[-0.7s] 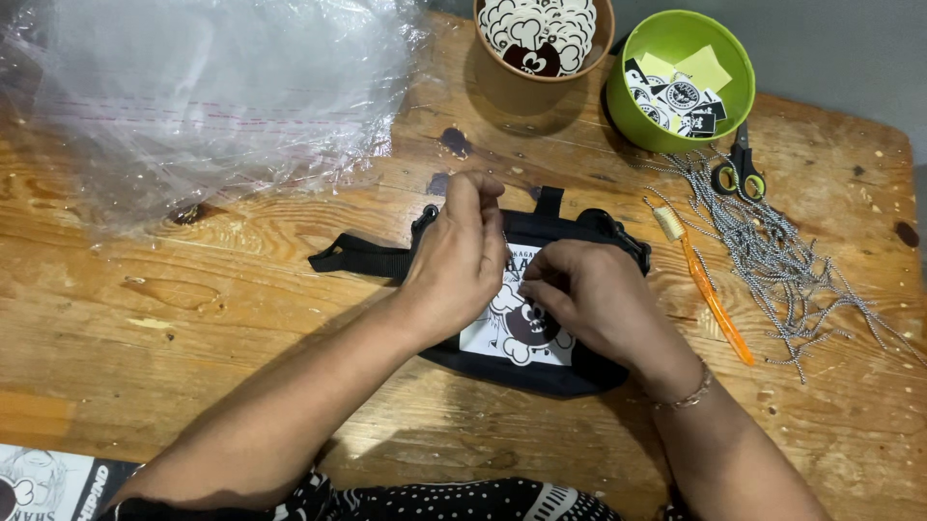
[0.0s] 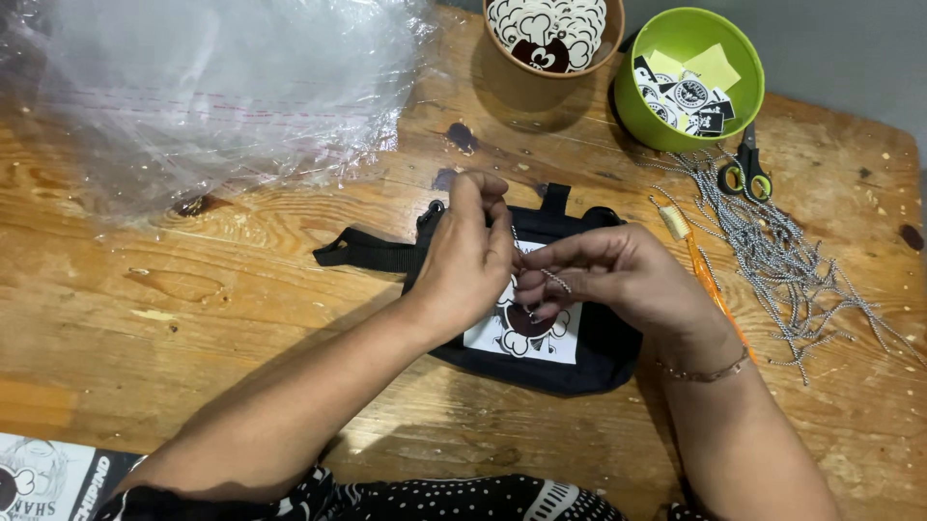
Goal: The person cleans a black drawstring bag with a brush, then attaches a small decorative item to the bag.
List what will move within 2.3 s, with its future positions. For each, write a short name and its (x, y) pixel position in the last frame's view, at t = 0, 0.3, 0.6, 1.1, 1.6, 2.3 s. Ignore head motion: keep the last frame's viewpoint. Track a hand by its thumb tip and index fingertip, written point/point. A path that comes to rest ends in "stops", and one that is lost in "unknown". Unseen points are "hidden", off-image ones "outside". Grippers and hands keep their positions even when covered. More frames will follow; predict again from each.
black pouch with white printed patch: (523, 300) (523, 300) (523, 300) (523, 300) (523, 300) (489, 324)
skull-and-crossbones hang tag: (530, 317) (536, 307) (545, 290) (540, 297) (548, 327) (589, 360)
short silver ball chain: (527, 266) (528, 255) (536, 243) (530, 249) hidden hidden
left hand: (496, 213)/(495, 187) (507, 220)/(507, 189) (527, 231)/(532, 200) (525, 228)/(527, 197) (492, 212)/(492, 194) (463, 249)/(458, 185)
right hand: (553, 293)/(526, 268) (547, 251)/(536, 247) (553, 239)/(535, 225) (532, 244)/(527, 235) (540, 320)/(528, 330) (645, 341)/(670, 367)

